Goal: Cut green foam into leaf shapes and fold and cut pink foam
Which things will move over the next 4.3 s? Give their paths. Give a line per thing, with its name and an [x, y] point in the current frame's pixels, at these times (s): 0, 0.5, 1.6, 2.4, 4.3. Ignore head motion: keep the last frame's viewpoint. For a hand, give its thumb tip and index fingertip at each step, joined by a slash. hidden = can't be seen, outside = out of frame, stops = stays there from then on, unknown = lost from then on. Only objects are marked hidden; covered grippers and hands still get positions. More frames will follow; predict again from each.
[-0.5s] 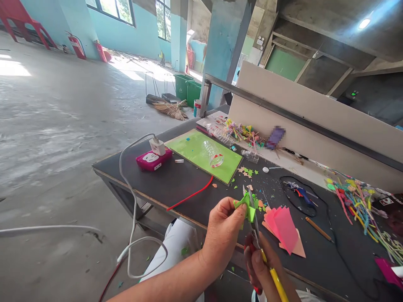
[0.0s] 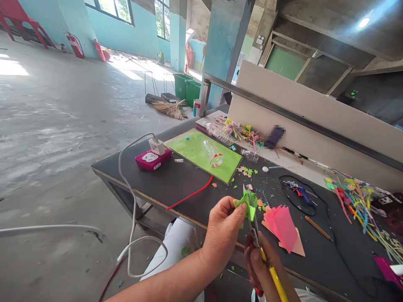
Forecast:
scissors with yellow and red handles: [259, 247] [260, 247] [287, 235] [289, 231] hidden
green foam piece: [246, 207] [248, 207] [261, 240] [257, 220] [236, 200]
left hand: [245, 204]/[241, 215] [247, 204]/[243, 213] [268, 237]/[258, 239] [266, 229]/[266, 228] [245, 207]/[242, 209]
right hand: [251, 247]/[244, 237] [251, 246]/[243, 243] [265, 237]/[273, 224] [270, 224]/[276, 218] unknown

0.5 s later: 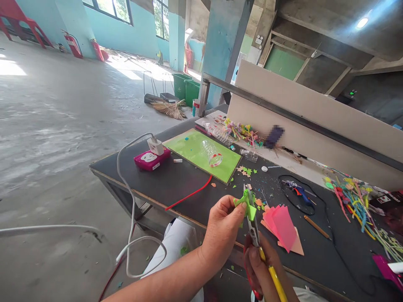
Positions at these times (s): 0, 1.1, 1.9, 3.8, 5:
scissors with yellow and red handles: [258, 246] [285, 234] [287, 230] hidden [253, 247]
green foam piece: [246, 206] [259, 239] [256, 219] [235, 199] [233, 202]
left hand: [245, 203]/[242, 213] [267, 236]/[257, 238] [265, 228]/[264, 227] [244, 206]/[240, 209] [240, 210]/[240, 209]
right hand: [250, 245]/[242, 242] [263, 236]/[271, 223] [269, 224]/[275, 217] unknown

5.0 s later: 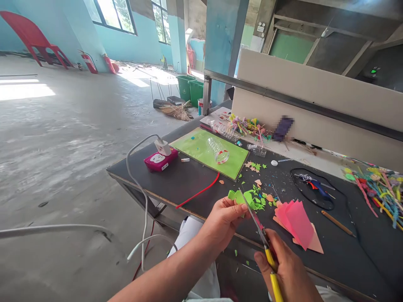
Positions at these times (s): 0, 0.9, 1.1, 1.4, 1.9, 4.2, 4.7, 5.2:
scissors with yellow and red handles: [265, 246] [277, 250] [297, 232] [298, 235] [298, 232] [267, 256] [265, 254] [264, 253]
green foam piece: [241, 199] [236, 194] [245, 204] [263, 223] [262, 227] [234, 217] [234, 217] [237, 219]
left hand: [249, 207]/[249, 207] [244, 201]/[239, 206] [251, 210]/[247, 213] [273, 232]/[276, 227] [273, 237]/[277, 232] [241, 214]/[234, 218] [241, 215]/[231, 219] [244, 216]/[236, 221]
right hand: [256, 248]/[258, 235] [267, 253]/[266, 235] [278, 232]/[279, 222] [273, 233]/[279, 219] [272, 231]/[281, 220] [268, 265]/[254, 256] [271, 264]/[252, 265] unknown

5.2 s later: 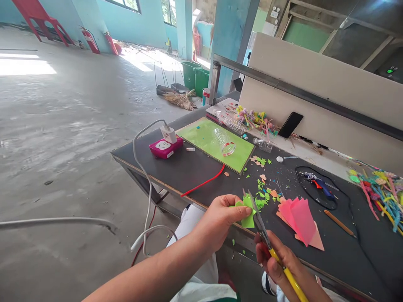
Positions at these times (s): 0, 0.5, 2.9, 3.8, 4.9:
scissors with yellow and red handles: [270, 246] [268, 245] [270, 242] [296, 230] [297, 224]
green foam piece: [246, 211] [248, 210] [251, 211] [266, 234] [271, 221]
left hand: [254, 209]/[244, 213] [255, 208]/[244, 214] [258, 211]/[248, 215] [272, 232]/[265, 233] [276, 229]/[276, 235]

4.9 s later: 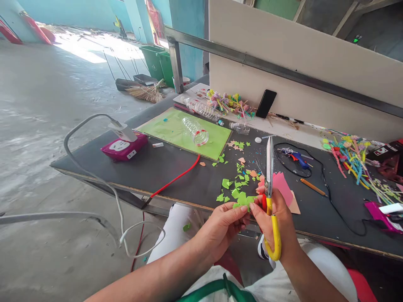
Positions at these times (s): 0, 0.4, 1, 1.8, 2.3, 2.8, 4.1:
scissors with yellow and red handles: [268, 198] [269, 199] [269, 199] [242, 229] [240, 232] stops
green foam piece: [244, 201] [241, 202] [241, 200] [198, 177] [207, 190] stops
left hand: [248, 207]/[250, 212] [249, 207]/[247, 211] [248, 206]/[248, 207] [202, 184]/[200, 186] [211, 198]/[205, 203] stops
right hand: [251, 204]/[258, 192] [249, 204]/[257, 193] [248, 202]/[257, 193] [247, 236]/[230, 235] [239, 240]/[229, 238] [236, 235]/[229, 237] [232, 234]/[226, 234]

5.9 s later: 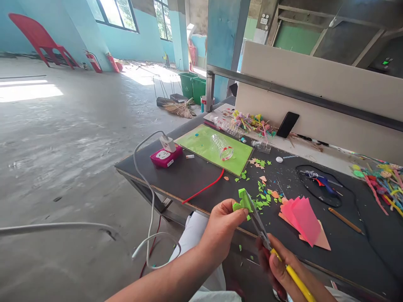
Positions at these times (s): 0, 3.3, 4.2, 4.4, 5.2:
scissors with yellow and red handles: hidden [269, 244] [294, 232] [300, 229] [305, 229]
green foam piece: [243, 203] [246, 201] [272, 234] [278, 232] [278, 226]
left hand: [248, 211]/[242, 217] [252, 209]/[245, 214] [276, 251]/[268, 246] [272, 229]/[273, 242] [278, 238]/[277, 236]

